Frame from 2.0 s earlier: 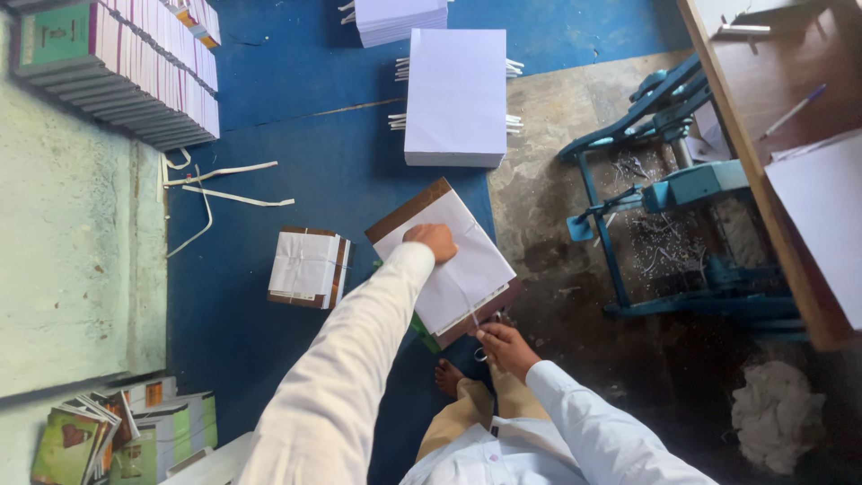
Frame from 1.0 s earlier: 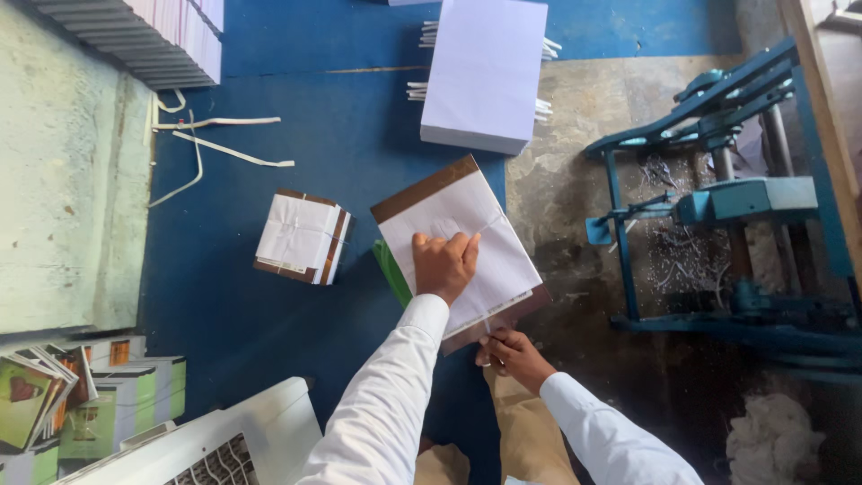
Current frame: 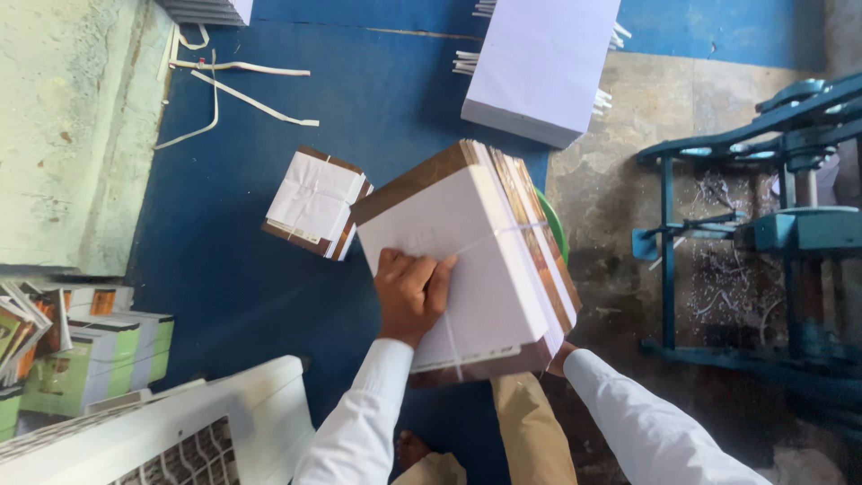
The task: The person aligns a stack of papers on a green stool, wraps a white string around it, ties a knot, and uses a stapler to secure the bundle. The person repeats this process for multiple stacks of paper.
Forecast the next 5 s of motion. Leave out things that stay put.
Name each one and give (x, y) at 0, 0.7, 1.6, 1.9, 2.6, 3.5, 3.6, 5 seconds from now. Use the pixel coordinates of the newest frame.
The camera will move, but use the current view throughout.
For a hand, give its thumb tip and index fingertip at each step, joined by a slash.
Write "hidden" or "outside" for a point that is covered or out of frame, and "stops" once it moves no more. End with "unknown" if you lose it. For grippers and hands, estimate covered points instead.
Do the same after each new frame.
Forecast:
large notebook stack with brown covers and white top sheet: (465, 264) (462, 288) (451, 266) (441, 255) (469, 255) (480, 248) (477, 248) (472, 227)
white tying string: (474, 244) (486, 271) (497, 279) (492, 266) (403, 157) (494, 221) (446, 166) (481, 209)
left hand: (447, 259)/(434, 284) (439, 278)/(423, 305) (435, 271)/(415, 300) (433, 268)/(414, 295) (483, 246)/(463, 270) (493, 226)/(477, 242) (494, 226)/(476, 242) (465, 207)/(474, 202)
right hand: (519, 352)/(520, 359) (549, 309)/(548, 312) (494, 185)/(499, 187) (462, 183)/(474, 159) (409, 138)/(411, 122) (453, 158)/(454, 163) (459, 164)/(456, 170) (490, 218)/(488, 215)

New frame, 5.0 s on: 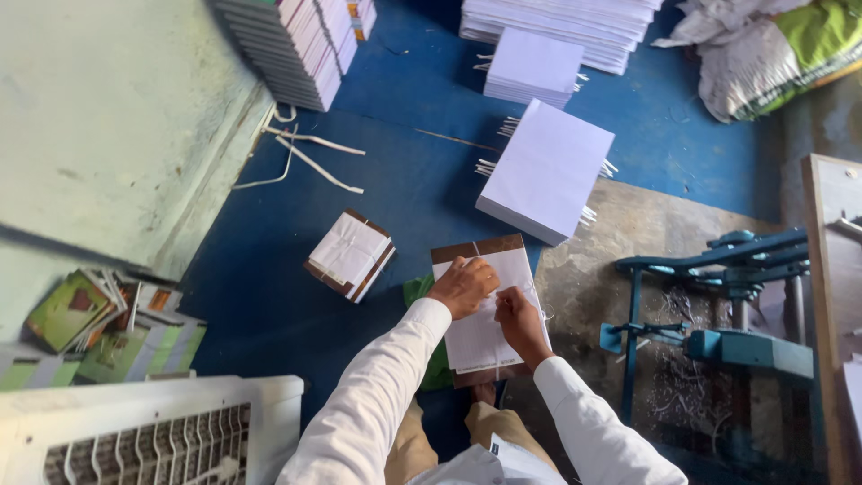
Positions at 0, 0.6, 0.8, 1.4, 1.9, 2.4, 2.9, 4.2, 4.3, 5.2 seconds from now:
left hand: (483, 290)/(491, 288) (501, 282)/(498, 274) (504, 284)/(499, 273) (502, 268)/(502, 260) (479, 296)/(480, 290) (498, 273)/(491, 273) (497, 275)/(493, 274) (475, 263)/(467, 275) (477, 260)/(468, 273) (485, 300)/(473, 296)
right hand: (502, 303)/(501, 299) (492, 298)/(503, 291) (491, 295)/(497, 286) (493, 294)/(495, 291) (492, 294)/(490, 295) (494, 296)/(493, 291) (485, 295)/(492, 288) (502, 303)/(501, 313) (511, 298)/(502, 297) (516, 292)/(501, 314)

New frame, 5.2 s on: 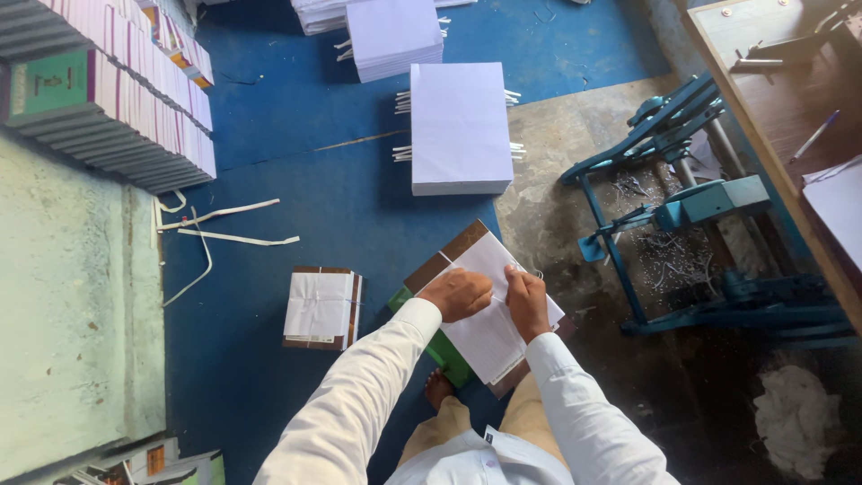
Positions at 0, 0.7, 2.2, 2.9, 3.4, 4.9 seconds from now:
white tying string: (498, 295) (501, 306) (493, 316) (485, 311) (482, 316) (496, 317)
left hand: (489, 294)/(476, 295) (491, 294)/(478, 294) (534, 322)/(533, 328) (524, 336)/(523, 345) (514, 338)/(511, 337) (507, 328)/(507, 328)
right hand: (511, 268)/(508, 296) (513, 285)/(518, 306) (421, 296)/(438, 297) (438, 295)/(430, 295) (423, 322)/(435, 314) (509, 329)/(503, 323)

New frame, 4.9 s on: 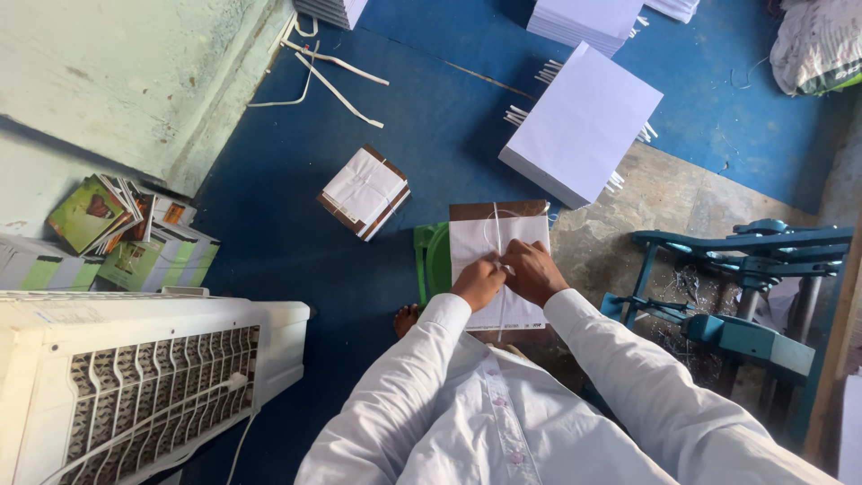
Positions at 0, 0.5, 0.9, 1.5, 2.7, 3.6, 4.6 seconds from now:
white tying string: (500, 259) (503, 251) (507, 252) (507, 246) (507, 235) (507, 238) (504, 245)
left hand: (502, 273)/(501, 276) (507, 251)/(497, 267) (497, 247)/(517, 234) (496, 251)/(501, 248) (511, 247)/(507, 243) (505, 247)/(506, 247) (503, 244)/(506, 245)
right hand: (503, 272)/(501, 265) (502, 266)/(504, 267) (504, 260)/(505, 261) (520, 250)/(521, 252) (516, 236)/(511, 238) (516, 240)/(514, 242) (503, 258)/(513, 253)

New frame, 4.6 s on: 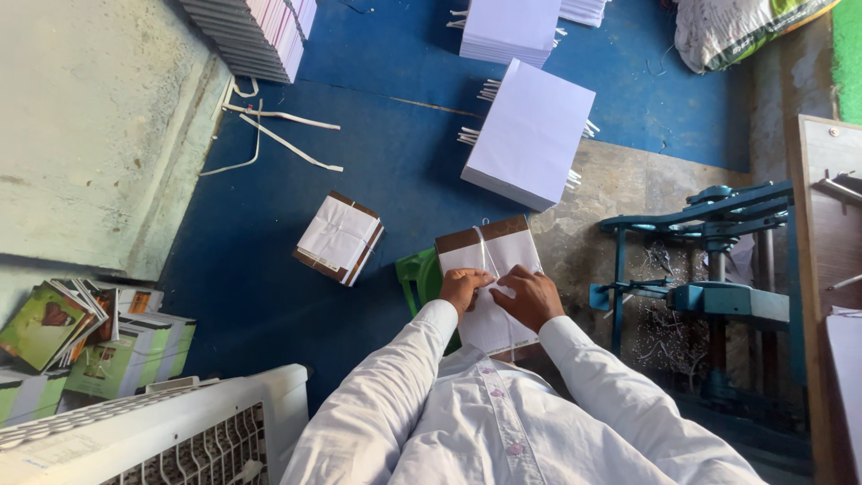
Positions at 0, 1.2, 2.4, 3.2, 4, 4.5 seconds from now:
white tying string: (490, 279) (501, 282) (503, 289) (509, 291) (506, 289) (496, 289)
left hand: (490, 278)/(492, 278) (496, 281)/(498, 283) (483, 280)/(479, 281) (481, 282)/(474, 282) (478, 294)/(477, 294) (484, 285)/(482, 294)
right hand: (493, 293)/(501, 285) (502, 294)/(509, 293) (540, 266)/(548, 285) (542, 265)/(551, 284) (531, 274)/(524, 274) (522, 288)/(519, 283)

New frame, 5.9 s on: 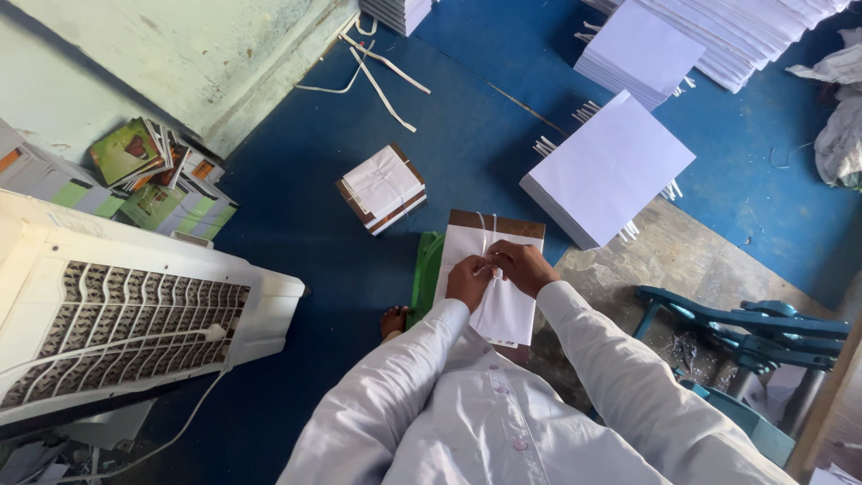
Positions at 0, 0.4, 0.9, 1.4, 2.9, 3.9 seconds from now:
left hand: (492, 266)/(487, 262) (487, 262)/(485, 251) (485, 266)/(486, 266) (490, 271)/(497, 280) (486, 267)/(476, 268) (483, 282)/(475, 289)
right hand: (491, 255)/(489, 254) (499, 251)/(496, 254) (492, 259)/(493, 264) (503, 258)/(502, 247) (506, 266)/(514, 270) (523, 249)/(534, 257)

